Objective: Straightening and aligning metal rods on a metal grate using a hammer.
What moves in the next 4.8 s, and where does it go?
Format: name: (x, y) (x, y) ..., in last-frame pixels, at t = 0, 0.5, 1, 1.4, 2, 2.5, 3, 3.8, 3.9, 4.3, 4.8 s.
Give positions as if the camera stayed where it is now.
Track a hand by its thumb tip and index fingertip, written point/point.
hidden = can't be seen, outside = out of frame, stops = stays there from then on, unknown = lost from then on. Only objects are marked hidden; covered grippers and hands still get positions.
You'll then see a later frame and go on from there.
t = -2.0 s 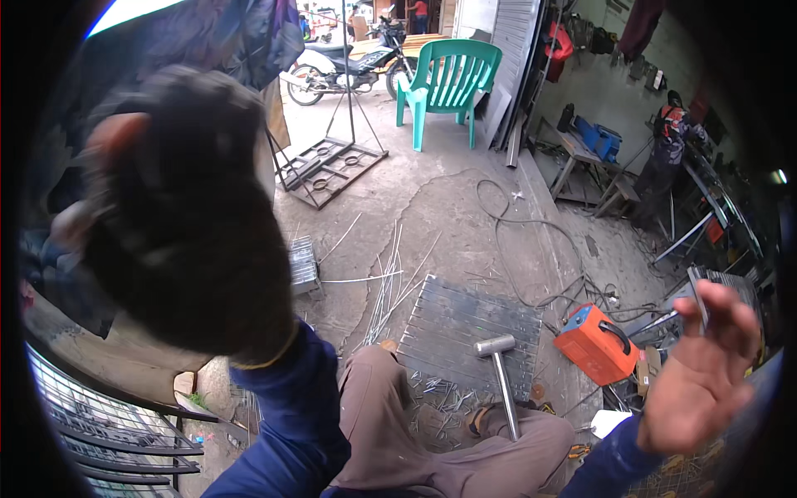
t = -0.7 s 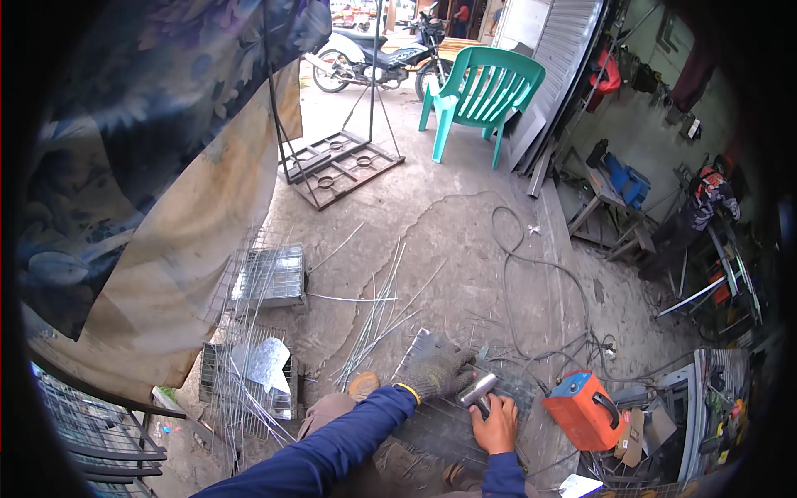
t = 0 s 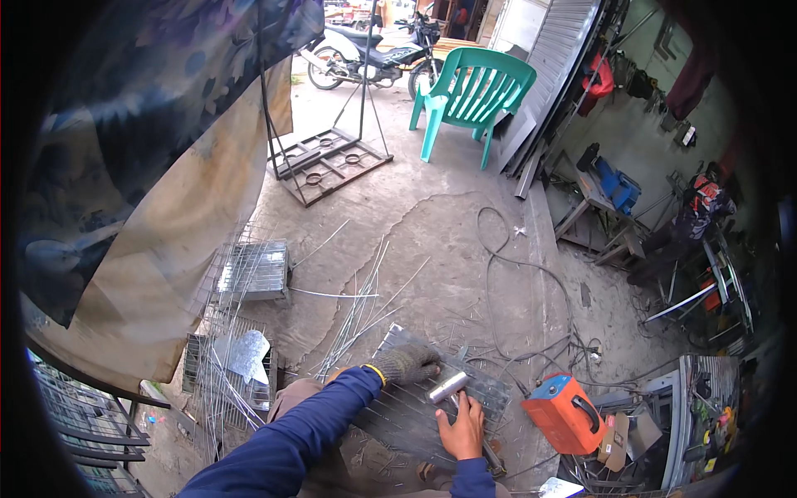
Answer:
steel hammer: (451, 392) (456, 394) (455, 395) (454, 394) (454, 393) (452, 393) (451, 393) (451, 392) (452, 393) (459, 403) (473, 414)
left hand: (437, 371)/(435, 364) (441, 371)/(435, 361) (445, 371)/(435, 362) (443, 374)/(436, 362) (442, 377)/(438, 369) (441, 379)/(438, 371) (439, 381)/(437, 375) (389, 337)/(385, 331) (354, 319)/(349, 313) (316, 289)/(305, 279) (305, 283)/(292, 280)
right hand: (439, 415)/(463, 394) (444, 422)/(467, 400) (444, 422)/(465, 401) (445, 419)/(464, 401) (444, 413)/(463, 398) (444, 410)/(461, 397) (440, 411)/(456, 399) (454, 416)/(475, 398) (454, 417)/(475, 399) (452, 411)/(487, 412) (459, 430)/(497, 418)

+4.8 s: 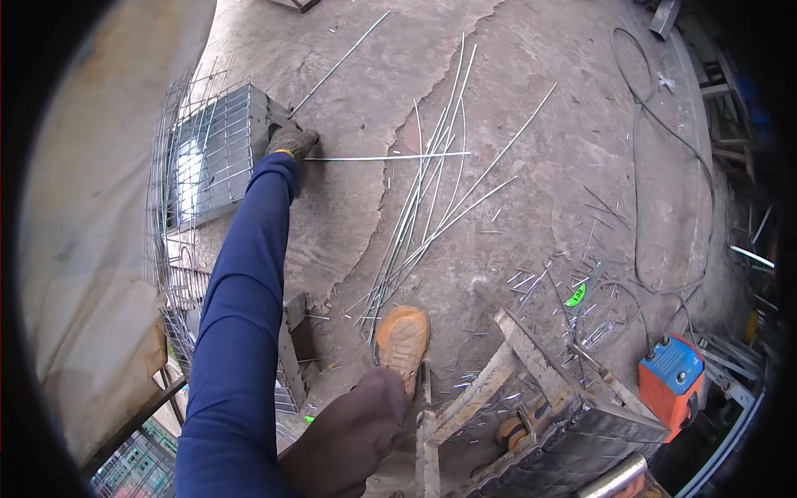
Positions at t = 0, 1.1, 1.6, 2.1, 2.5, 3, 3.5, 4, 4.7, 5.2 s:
bundle of thin metal rods: (421, 199) (421, 199) (421, 199) (421, 199) (421, 199) (421, 199) (418, 213) (423, 202) (444, 205) (446, 195)
thin metal rod: (339, 63) (336, 100) (335, 112) (343, 113) (396, 150) (409, 143) hidden hidden hidden hidden
left hand: (316, 136)/(294, 135) (351, 172)/(345, 163) (338, 180)/(329, 165) (345, 173)/(331, 159) (333, 207)/(336, 177) (378, 188)/(364, 156) (411, 170)/(400, 155) (436, 182)/(405, 159) (448, 214)/(430, 193) (442, 204)/(433, 199)
right hand: (585, 492)/(630, 467) (583, 492)/(635, 465) (598, 490)/(632, 468) (592, 488)/(632, 462) (584, 493)/(630, 464) (600, 486)/(637, 464) stops

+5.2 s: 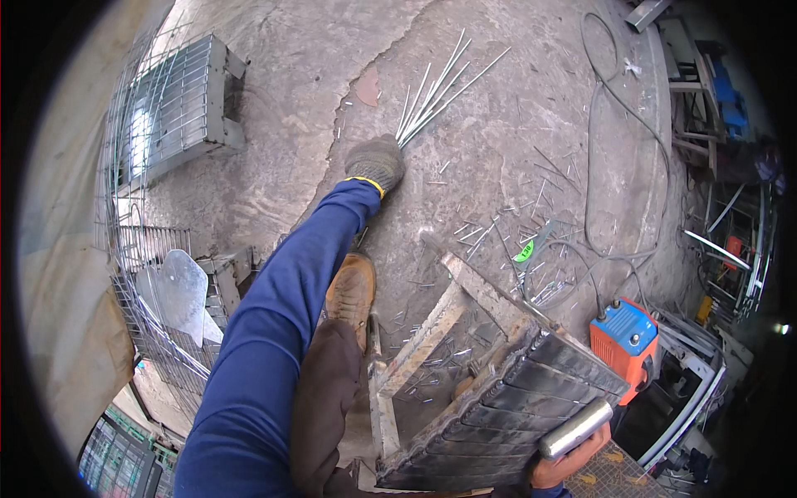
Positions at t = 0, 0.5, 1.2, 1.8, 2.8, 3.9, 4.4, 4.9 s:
steel hammer: (575, 430) (576, 430) (575, 430) (569, 429) (570, 429) (575, 430) (576, 420) (574, 404)
bundle of thin metal rods: (398, 142) (398, 141) (342, 87) (400, 35) (385, 59) (340, 188) (330, 212) (368, 226)
left hand: (393, 156)/(385, 152) (394, 155)/(384, 150) outside (407, 33)/(385, 31) (403, 53)/(389, 65) (337, 205)/(322, 196) (317, 209)/(310, 201) (294, 246)/(288, 238)
right hand: (562, 436)/(597, 417) (561, 439)/(596, 420) (564, 437)/(597, 420) (560, 443)/(593, 418) (559, 438)/(590, 419) (561, 438)/(596, 418) (557, 437)/(598, 409) (559, 415)/(595, 400)

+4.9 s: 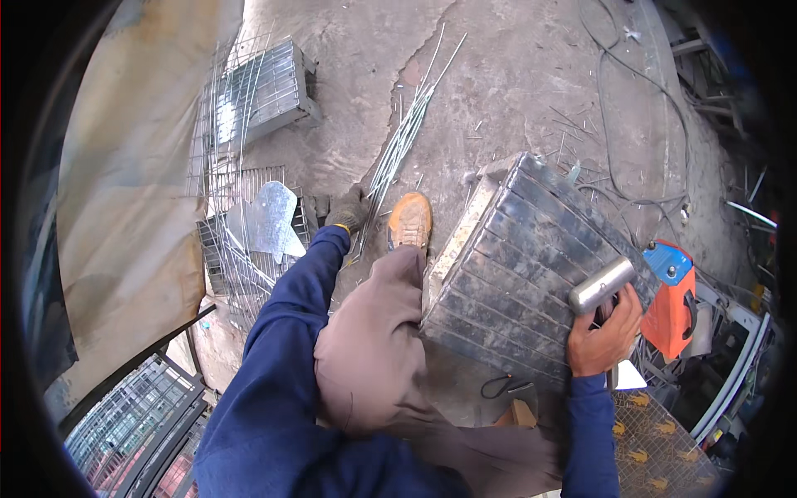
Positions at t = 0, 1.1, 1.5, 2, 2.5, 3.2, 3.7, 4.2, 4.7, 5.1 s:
steel hammer: (603, 290) (580, 313) (575, 337) (659, 456) (612, 442) (588, 397) (582, 393) stops
thin metal rod: hidden (476, 87) (495, 199) (500, 286) (509, 301) (515, 302) (508, 306) (520, 315) (517, 309) (512, 294)
left hand: (362, 199)/(358, 196) (290, 192)/(307, 179) (410, 218)/(411, 192) (413, 253)/(410, 240) (430, 269)/(419, 256) (424, 271)/(422, 261) (420, 275)/(413, 263) (447, 286)/(406, 269) (442, 290)/(400, 255) (428, 276)/(397, 249)
right hand: (591, 304)/(622, 285) (573, 332)/(591, 327) (559, 370)/(581, 363) (621, 469)/(617, 450) (582, 465)/(572, 447) (566, 424)/(554, 407) (563, 417)/(549, 403) (565, 417)/(552, 403) (565, 417)/(549, 405) (561, 416)/(543, 406)

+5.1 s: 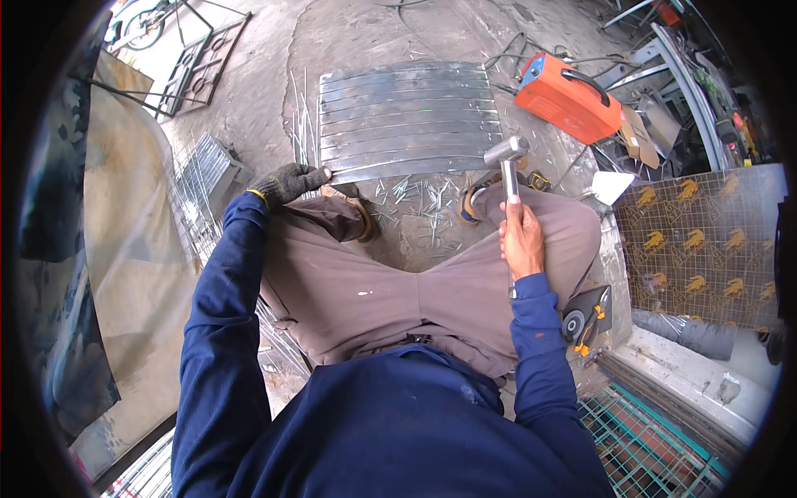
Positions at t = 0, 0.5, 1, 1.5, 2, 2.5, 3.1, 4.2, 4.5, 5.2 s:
steel hammer: (508, 169) (531, 144) (488, 167) (512, 169) (522, 137) (500, 164) (468, 158) (453, 163) (434, 168) (441, 160)
right hand: (512, 198)/(500, 212) (526, 186)/(515, 198) (493, 202)/(493, 215) (513, 198)/(502, 216) (517, 181)/(504, 183) (500, 196)/(495, 214) (476, 192)/(482, 205) (456, 200)/(462, 208) (447, 203)/(452, 209) (447, 199)/(453, 209)

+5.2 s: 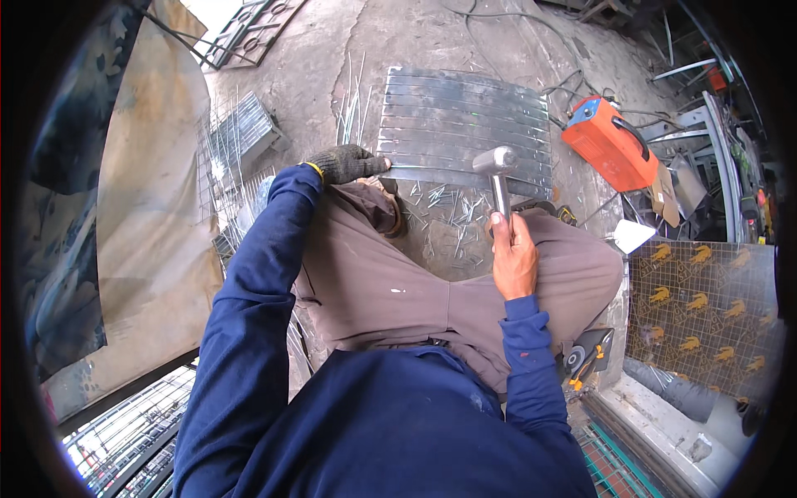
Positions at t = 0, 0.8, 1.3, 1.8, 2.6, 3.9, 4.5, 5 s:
steel hammer: (497, 178) (467, 163) (474, 181) (468, 184) (463, 193) (462, 150) (443, 169) (504, 190)
right hand: (496, 216)/(496, 226) (473, 202)/(478, 200) (480, 218)/(481, 225) (472, 219)/(476, 238) (472, 229)/(474, 250) (460, 201)/(470, 212) (448, 208)/(463, 220) (502, 224)/(509, 241)

